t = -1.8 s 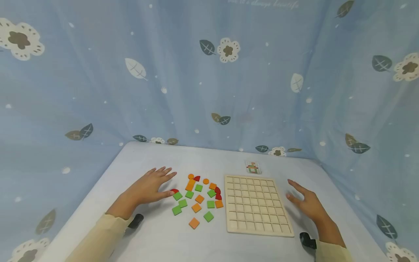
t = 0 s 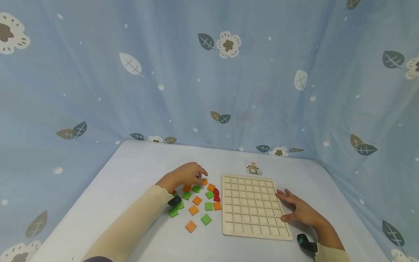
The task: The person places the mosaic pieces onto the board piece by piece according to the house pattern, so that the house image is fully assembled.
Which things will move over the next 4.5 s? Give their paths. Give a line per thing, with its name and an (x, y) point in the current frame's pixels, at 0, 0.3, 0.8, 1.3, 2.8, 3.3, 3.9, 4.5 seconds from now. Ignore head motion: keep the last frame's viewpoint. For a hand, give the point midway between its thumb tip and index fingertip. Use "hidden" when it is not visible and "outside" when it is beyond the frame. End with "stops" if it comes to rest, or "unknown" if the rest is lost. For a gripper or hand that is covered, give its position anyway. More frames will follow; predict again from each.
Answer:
orange round tile: (204, 182) (204, 182) (205, 179) (209, 176) (246, 178) (255, 177) (256, 180) (257, 181)
left hand: (204, 183) (205, 185) (205, 186) (208, 183) (247, 182) (257, 182) (259, 184) (259, 186)

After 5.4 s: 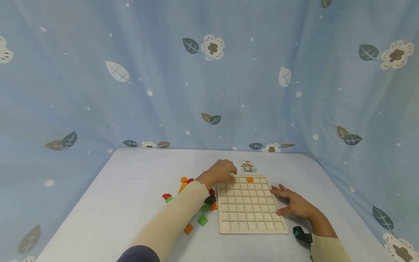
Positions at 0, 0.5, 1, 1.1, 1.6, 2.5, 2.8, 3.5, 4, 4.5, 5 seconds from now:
orange round tile: (183, 179) hidden hidden hidden hidden (183, 177) (186, 174) (202, 171) (216, 172) (227, 173) (237, 176)
left hand: (235, 180) (214, 179) (197, 177) (193, 177) (183, 179) (184, 180) (186, 179) (202, 175) (217, 176) (229, 177) (239, 181)

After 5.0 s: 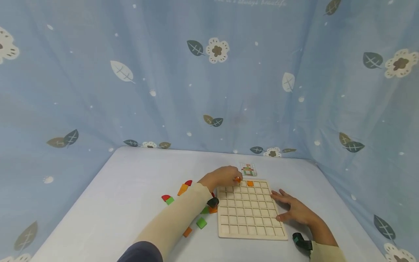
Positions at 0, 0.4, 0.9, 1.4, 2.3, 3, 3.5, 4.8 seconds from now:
left hand: (240, 184) (244, 185) (245, 184) (246, 186) (237, 183) (223, 195) (216, 204) (209, 214)

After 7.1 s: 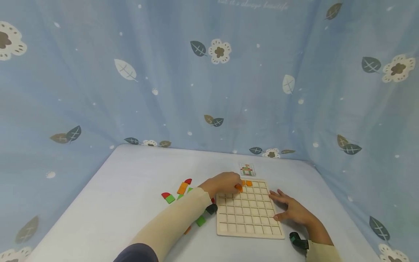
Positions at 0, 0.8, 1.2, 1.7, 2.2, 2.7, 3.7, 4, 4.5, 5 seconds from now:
left hand: (240, 192) (244, 193) (244, 193) (244, 194) (236, 193) (222, 195) (211, 204) (210, 204) (208, 204) (214, 201)

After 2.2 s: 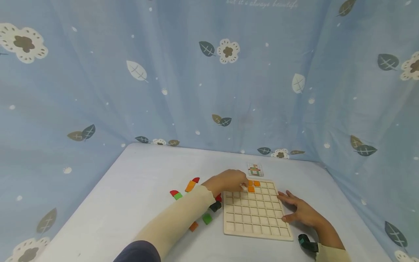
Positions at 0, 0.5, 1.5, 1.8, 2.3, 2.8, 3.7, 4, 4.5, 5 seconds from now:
red quarter-circle tile: (219, 199) (219, 199) (219, 198) (217, 198) (216, 197) (223, 195) (242, 194) (247, 192) (254, 193) (258, 194)
left hand: (244, 193) (229, 195) (218, 203) (217, 203) (215, 203) (222, 200) (241, 200) (247, 198) (253, 199) (258, 200)

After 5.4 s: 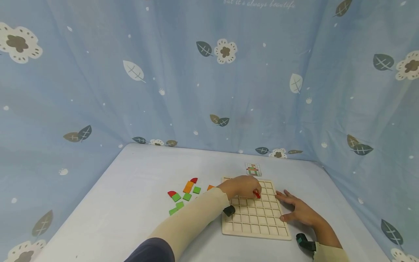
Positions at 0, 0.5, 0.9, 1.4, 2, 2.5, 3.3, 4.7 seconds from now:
green square tile: hidden hidden hidden hidden hidden (207, 196) (208, 195) (217, 191)
left hand: (258, 200) (259, 201) (258, 203) (256, 202) (240, 195) (222, 195) (206, 200) (216, 195)

